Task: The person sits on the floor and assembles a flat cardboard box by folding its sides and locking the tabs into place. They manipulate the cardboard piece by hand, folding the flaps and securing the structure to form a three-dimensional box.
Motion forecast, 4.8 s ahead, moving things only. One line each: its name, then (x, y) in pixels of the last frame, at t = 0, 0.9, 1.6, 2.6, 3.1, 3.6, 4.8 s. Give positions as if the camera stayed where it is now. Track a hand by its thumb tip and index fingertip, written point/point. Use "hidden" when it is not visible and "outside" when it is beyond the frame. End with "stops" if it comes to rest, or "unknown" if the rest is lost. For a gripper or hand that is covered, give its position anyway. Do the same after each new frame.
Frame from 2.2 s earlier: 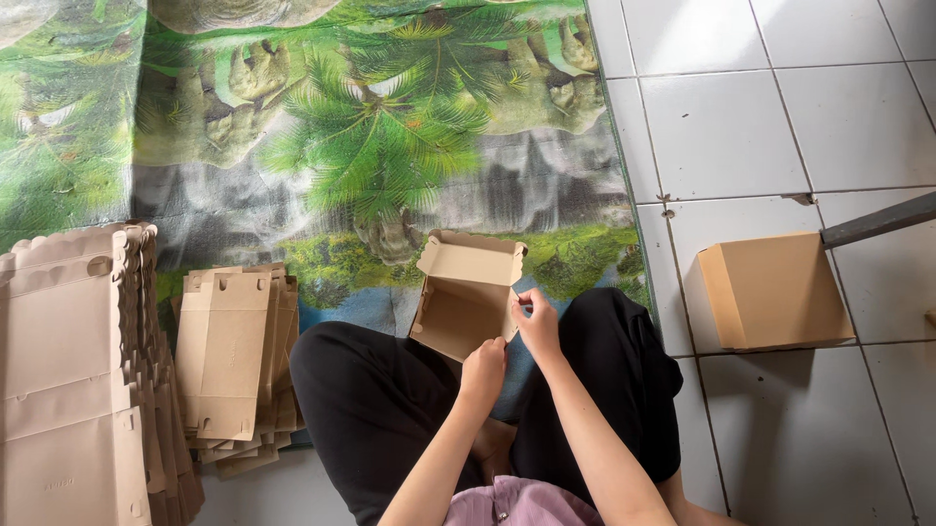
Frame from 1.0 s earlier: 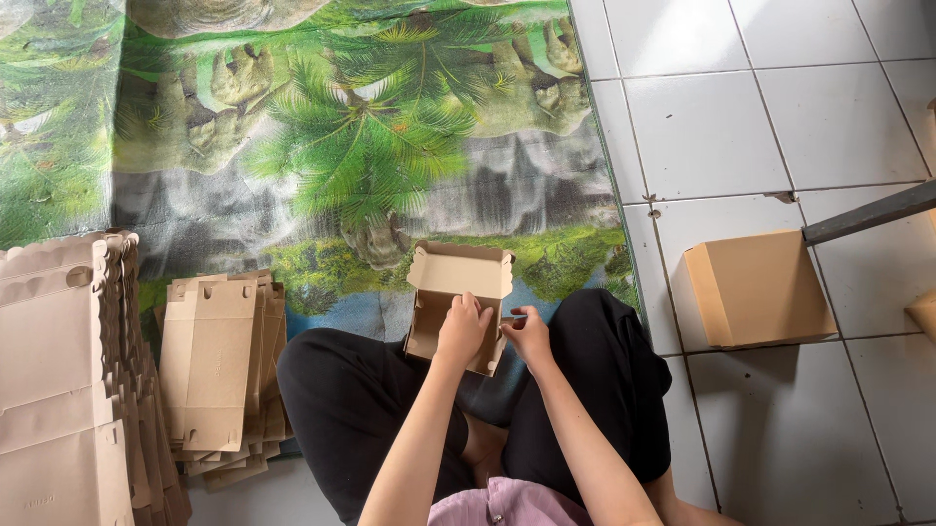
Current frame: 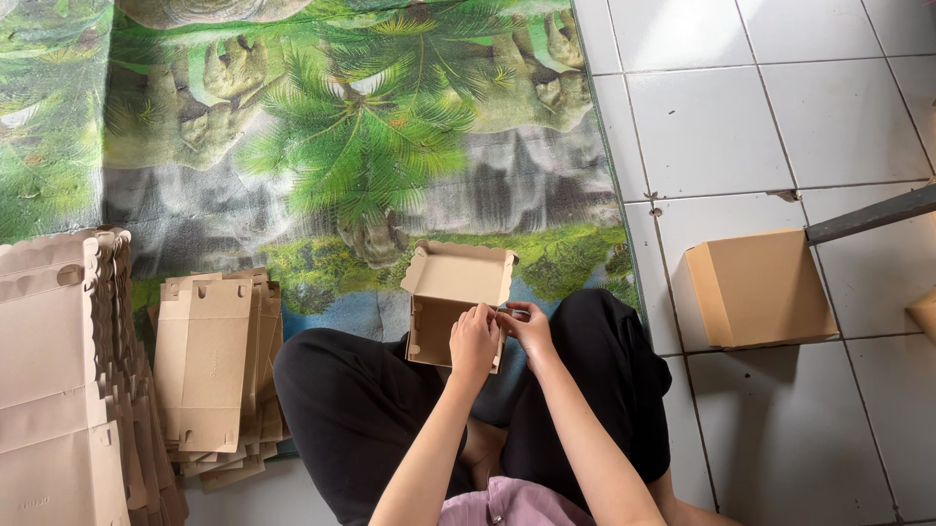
left hand: (493, 326)/(490, 320) (491, 327)/(490, 325) (493, 316)/(491, 319) (489, 315)/(489, 317) (492, 314)/(488, 317) (489, 314)/(488, 317) (485, 304)/(488, 309)

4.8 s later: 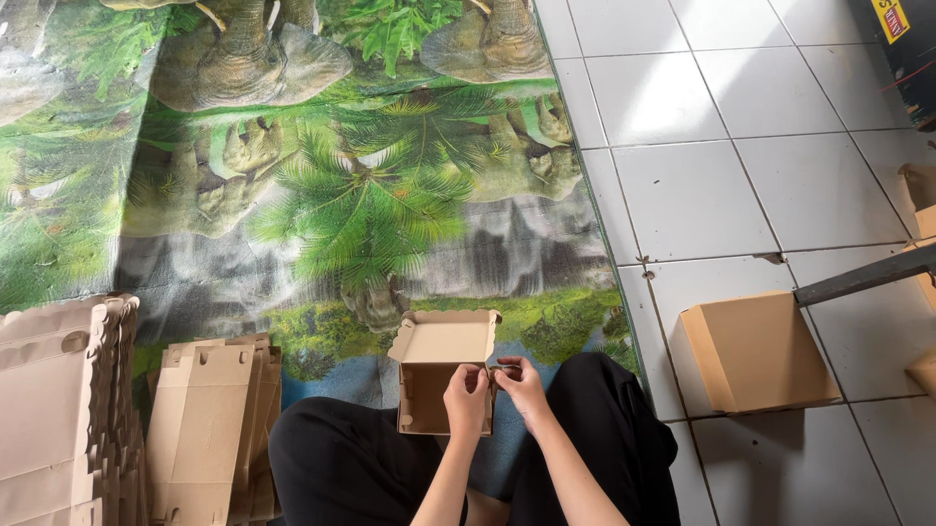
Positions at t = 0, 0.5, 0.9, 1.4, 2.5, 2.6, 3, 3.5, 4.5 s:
small brown cardboard box with scalloped lid: (446, 373) (449, 374) (450, 374) (457, 369) (463, 343) stops
left hand: (484, 371)/(486, 376) (484, 378)/(482, 382) (483, 378)/(483, 382) (485, 393)/(484, 386) (422, 388)/(414, 369) (422, 392)/(415, 369) (420, 397)/(409, 370) (429, 409)/(415, 385) (421, 414)/(415, 394)
right hand: (495, 371)/(498, 363) (491, 375)/(498, 367) (488, 384)/(498, 393) (497, 384)/(502, 399) (513, 356)/(517, 368) (518, 358)/(522, 364) (520, 360)/(523, 361) (505, 361)/(509, 358) (500, 355)/(505, 350)

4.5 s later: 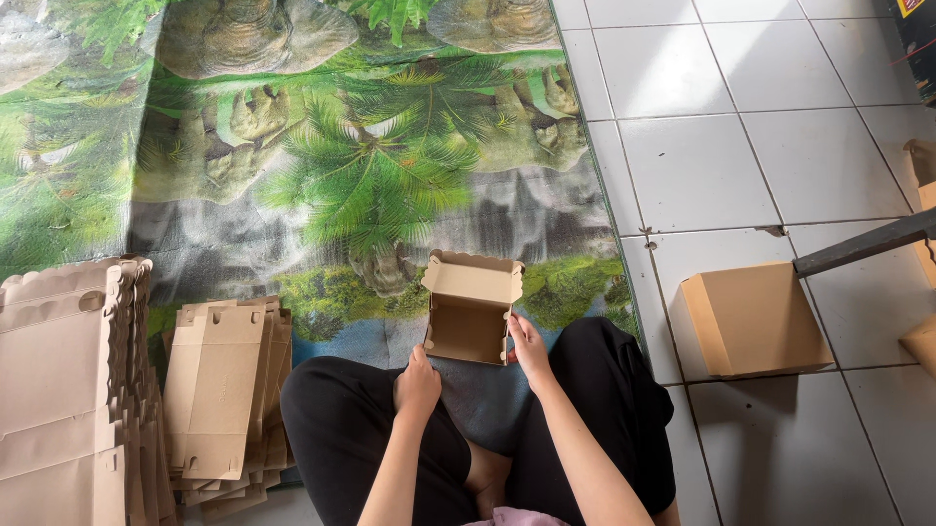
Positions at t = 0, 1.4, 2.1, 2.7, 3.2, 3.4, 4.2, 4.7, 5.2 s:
small brown cardboard box with scalloped lid: (472, 308) (471, 314) (497, 324) (485, 334) (465, 327) (472, 329) (476, 352) stops
left hand: (428, 372)/(422, 353) (438, 362)/(434, 371) (442, 357)/(437, 372) (436, 358)/(426, 345) (433, 360)/(412, 331) (430, 366)/(421, 339) (473, 396)/(466, 383) (481, 392)/(477, 375) (476, 385)/(476, 374)
right hand: (505, 314)/(510, 312) (512, 340)/(513, 334) (534, 311)/(540, 306) (532, 326)/(535, 312) (531, 331)/(512, 311) (539, 336)/(534, 303) (486, 396)/(493, 378) (495, 381)/(508, 363) (497, 381)/(499, 379)

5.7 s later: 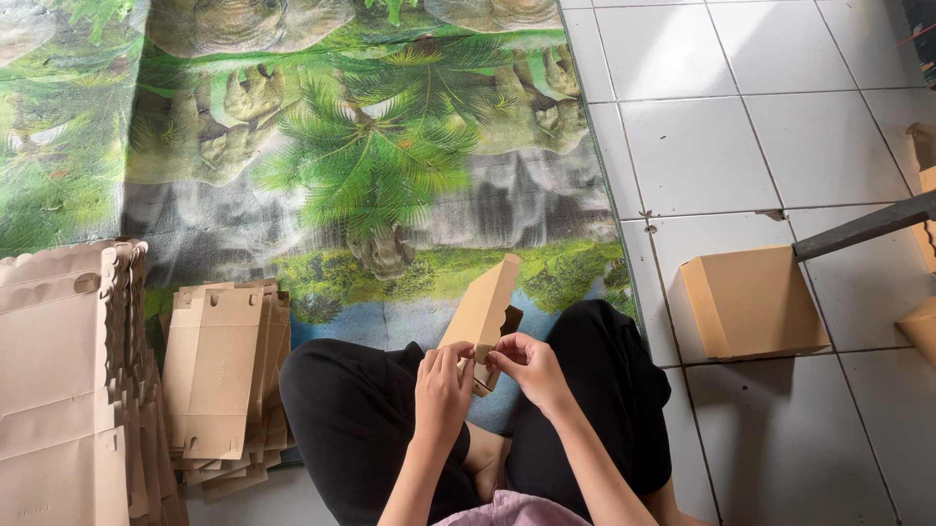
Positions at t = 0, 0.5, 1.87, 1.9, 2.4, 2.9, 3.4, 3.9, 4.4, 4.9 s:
small brown cardboard box with scalloped lid: (481, 327) (485, 327) (491, 336) (491, 336) (488, 338) (489, 343) (490, 344) (504, 337) (500, 346) (492, 372)
left hand: (471, 362)/(470, 351) (476, 353)/(470, 345) (480, 352)/(471, 345) (479, 353)/(471, 346) (483, 353)/(469, 344) (492, 360)/(476, 347) (492, 358)/(491, 356) (494, 364)/(493, 368) (492, 363)/(489, 369) (504, 379)/(494, 327)
right hand: (489, 356)/(490, 354) (502, 347)/(502, 344) (491, 357)/(491, 351) (490, 357)/(491, 351) (497, 352)/(494, 352) (496, 354)/(501, 358) (507, 351)/(505, 353) (510, 352)/(507, 354) (502, 358)/(498, 355) (508, 366)/(505, 365)

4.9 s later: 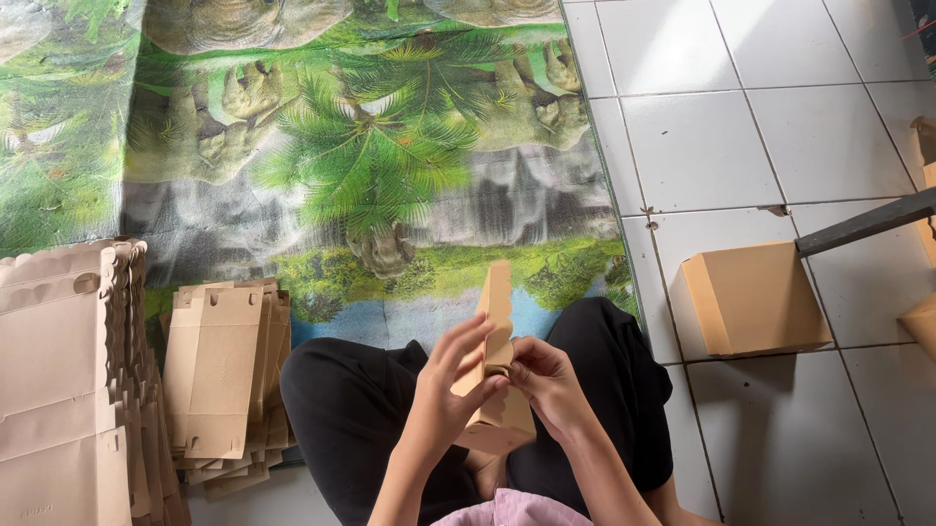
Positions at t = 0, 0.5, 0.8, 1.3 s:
left hand: (505, 379)/(494, 327) (485, 376)/(493, 325) (488, 365)/(489, 322) (487, 361)/(497, 323)
right hand: (508, 366)/(506, 364) (499, 360)/(493, 332) (497, 358)/(500, 366) (490, 375)/(506, 378)

